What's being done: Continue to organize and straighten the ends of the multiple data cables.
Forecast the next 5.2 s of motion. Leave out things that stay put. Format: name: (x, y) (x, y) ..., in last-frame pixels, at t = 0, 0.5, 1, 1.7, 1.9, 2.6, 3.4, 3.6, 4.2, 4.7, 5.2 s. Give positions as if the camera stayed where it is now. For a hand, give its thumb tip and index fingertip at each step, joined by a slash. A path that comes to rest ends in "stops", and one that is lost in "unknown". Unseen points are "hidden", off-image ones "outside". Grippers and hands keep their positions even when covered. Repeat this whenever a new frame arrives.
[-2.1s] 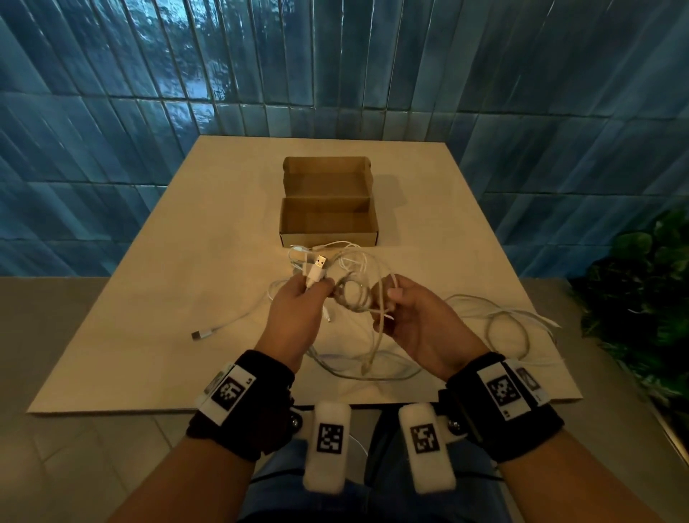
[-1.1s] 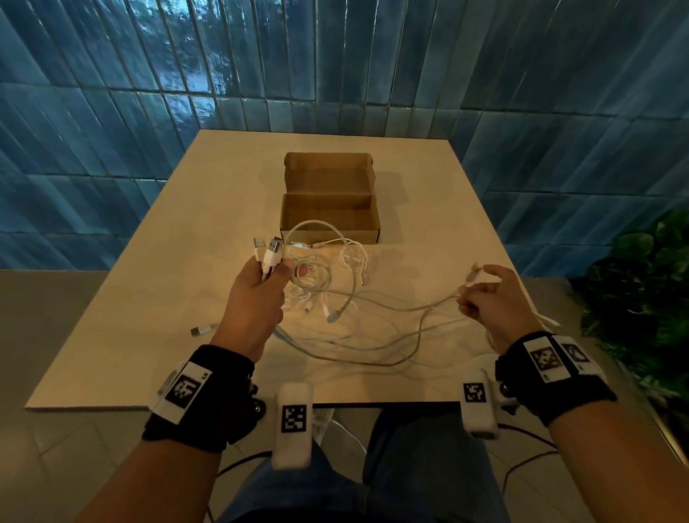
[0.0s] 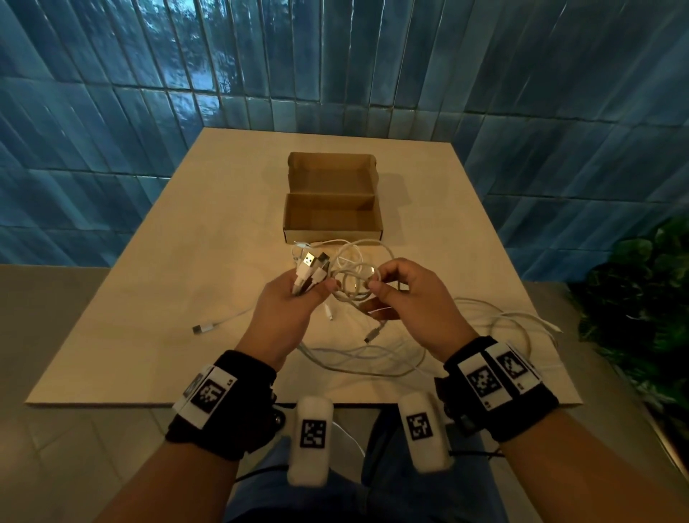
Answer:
bunch of white and grey USB cables: (347, 287) (347, 288) (349, 291) (352, 302) (356, 301) (376, 304) (373, 304) (370, 304) (370, 308) (364, 311) (345, 306)
left hand: (331, 277)/(328, 288) (321, 274)/(331, 287) (320, 273)/(330, 287) (334, 280)/(334, 297) (346, 287)/(344, 297) (357, 282)/(353, 294) (359, 270)/(354, 294) (356, 264)/(355, 290) (347, 266)/(347, 280) (343, 271)/(341, 286) (309, 265)/(314, 282)
right hand: (371, 283)/(372, 285) (394, 273)/(395, 276) (391, 298)/(382, 295) (389, 270)/(383, 254) (344, 315)/(352, 300) (381, 284)/(381, 285) (381, 274)/(376, 270) (384, 273)/(377, 268) (377, 280)/(376, 284) (381, 263)/(383, 280) (457, 269)/(462, 250)

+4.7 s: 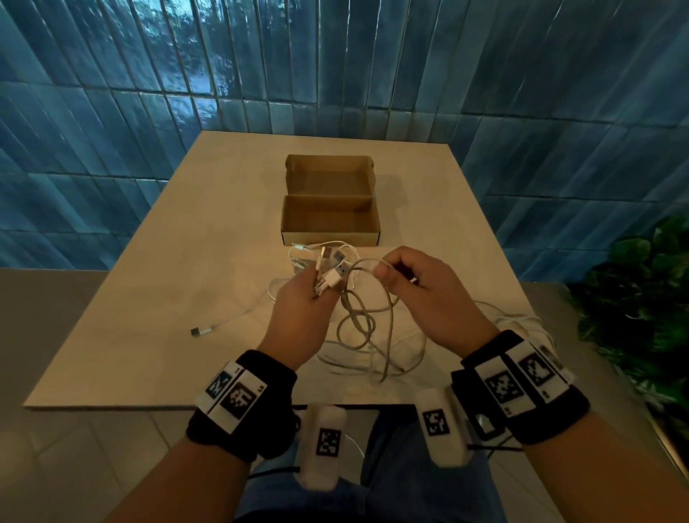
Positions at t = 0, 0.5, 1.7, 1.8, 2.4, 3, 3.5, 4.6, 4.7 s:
bunch of white and grey USB cables: (361, 313) (342, 307) (359, 315) (361, 316) (382, 319) (387, 312) (396, 311) (368, 351) (367, 353)
left hand: (339, 272)/(337, 287) (305, 267)/(311, 284) (358, 283)/(355, 304) (364, 281)/(354, 299) (387, 294)/(385, 280) (377, 293)/(382, 283) (381, 297)/(383, 287) (323, 271)/(305, 272) (317, 276)/(303, 277)
right hand: (376, 265)/(379, 281) (454, 269)/(458, 251) (366, 294)/(369, 300) (370, 293)/(373, 300) (391, 294)/(401, 301) (397, 286)/(399, 294) (402, 280)/(407, 294) (471, 284)/(466, 294) (476, 279)/(471, 288)

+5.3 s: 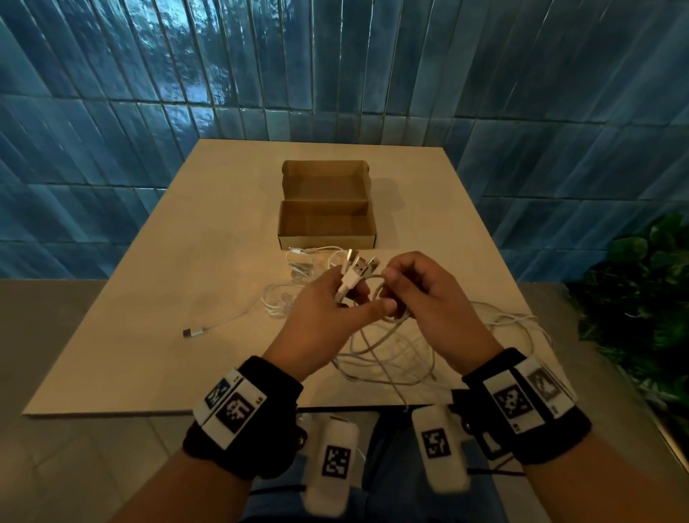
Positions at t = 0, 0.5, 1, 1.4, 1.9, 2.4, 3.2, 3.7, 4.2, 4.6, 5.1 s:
bunch of white and grey USB cables: (368, 343) (364, 352) (371, 348) (377, 347) (382, 345) (382, 342) (386, 343) (382, 340) stops
left hand: (388, 296)/(365, 292) (365, 294)/(367, 289) (368, 298)/(364, 296) (366, 284)/(365, 281) (352, 272)/(355, 277) (344, 268)/(350, 280) (344, 272)/(351, 283) (357, 278)/(364, 284) (339, 272)/(345, 288) (343, 279)/(349, 290) (336, 275)/(342, 288)
right hand: (388, 271)/(383, 279) (381, 304)/(374, 291) (385, 290)/(385, 293) (392, 280)/(395, 294) (397, 273)/(407, 306) (434, 255)/(421, 269) (469, 252)/(451, 232) (393, 275)/(379, 263) (469, 260)/(456, 255) (422, 299)/(403, 253) (405, 276)/(399, 284)

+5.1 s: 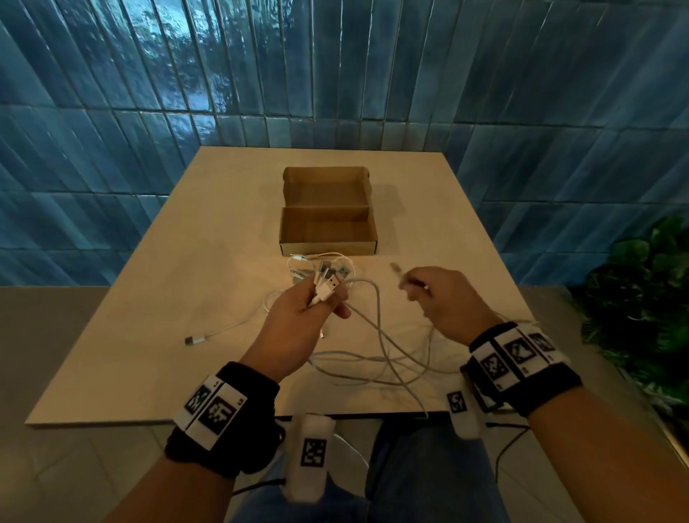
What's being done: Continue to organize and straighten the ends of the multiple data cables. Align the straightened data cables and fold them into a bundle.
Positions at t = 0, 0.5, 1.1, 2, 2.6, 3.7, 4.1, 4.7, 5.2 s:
bunch of white and grey USB cables: (382, 352) (381, 362) (337, 351) (336, 357) (338, 357) (331, 337) (341, 333) (367, 335) (381, 342)
left hand: (338, 283)/(344, 296) (324, 276)/(329, 297) (323, 268)/(341, 285) (331, 265)/(339, 298) (321, 263)/(352, 295) (316, 257)/(310, 279) (299, 245)/(295, 280) (274, 234)/(270, 270) (317, 236)/(315, 263)
right hand: (406, 283)/(400, 290) (459, 244)/(463, 248) (353, 288)/(359, 282) (339, 290)/(343, 280) (334, 305)/(334, 297) (332, 333)/(337, 335) (365, 328)/(355, 323) (422, 317)/(424, 325) (441, 261)/(430, 272)

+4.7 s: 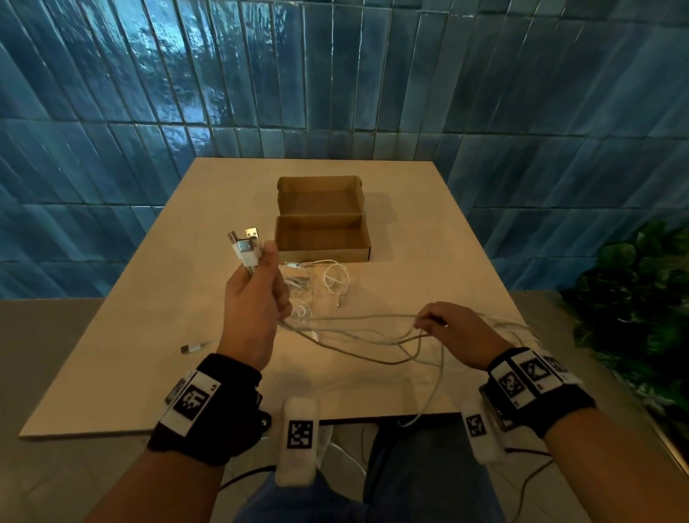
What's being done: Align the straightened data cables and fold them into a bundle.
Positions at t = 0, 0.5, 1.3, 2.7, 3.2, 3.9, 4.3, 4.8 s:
bunch of white and grey USB cables: (361, 339) (374, 345) (379, 340) (381, 341) (312, 328) (359, 327) (361, 331) (364, 342)
left hand: (269, 242)/(266, 276) (311, 243)/(309, 269) (289, 241)/(288, 258) (272, 218)/(290, 231) (258, 208)/(277, 234) (234, 236)/(234, 268) (242, 246)/(243, 277) (275, 269)/(274, 300)
right hand: (414, 321)/(416, 329) (431, 265)/(421, 277) (458, 278)/(448, 291) (493, 324)/(493, 308) (317, 353)/(320, 324) (435, 347)/(438, 331) (444, 330)/(445, 329) (461, 327)/(458, 311)

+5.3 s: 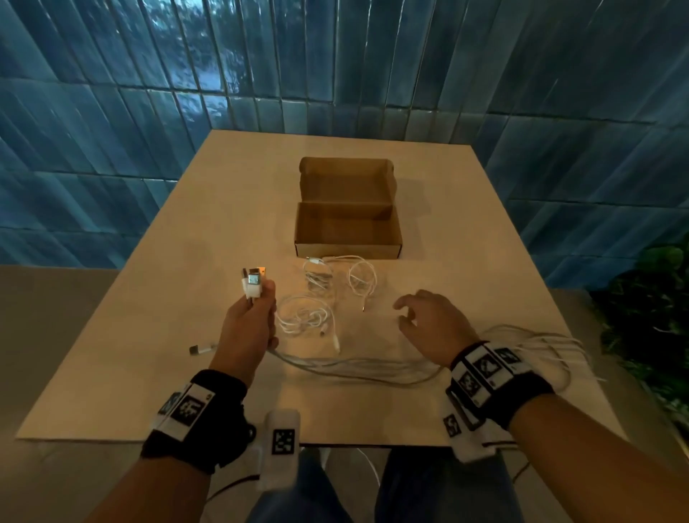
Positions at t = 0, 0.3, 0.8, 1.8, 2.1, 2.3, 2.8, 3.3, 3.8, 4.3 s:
bunch of white and grey USB cables: (366, 369) (342, 373) (337, 371) (342, 375) (342, 375) (342, 374) (340, 370) (339, 373) stops
tangled white USB cable: (305, 319) (304, 313) (307, 301) (311, 307) (305, 305) (308, 308) (309, 320) (308, 326) (304, 333) (300, 330)
left hand: (269, 280)/(269, 310) (274, 294)/(280, 318) (288, 306)/(292, 309) (287, 315)/(292, 316) (277, 312)/(278, 326) (277, 313)/(275, 329) (291, 318)/(300, 316) (291, 331)/(292, 323) (288, 332)/(291, 319) (280, 310)/(290, 306)
right hand: (397, 317)/(391, 307) (320, 321)/(316, 309) (329, 308)/(326, 305) (344, 305)/(338, 301) (358, 294)/(340, 287) (346, 314)/(327, 298) (335, 303)/(326, 310) (328, 325)/(326, 320) (316, 321)/(316, 322) (315, 306)/(316, 321)

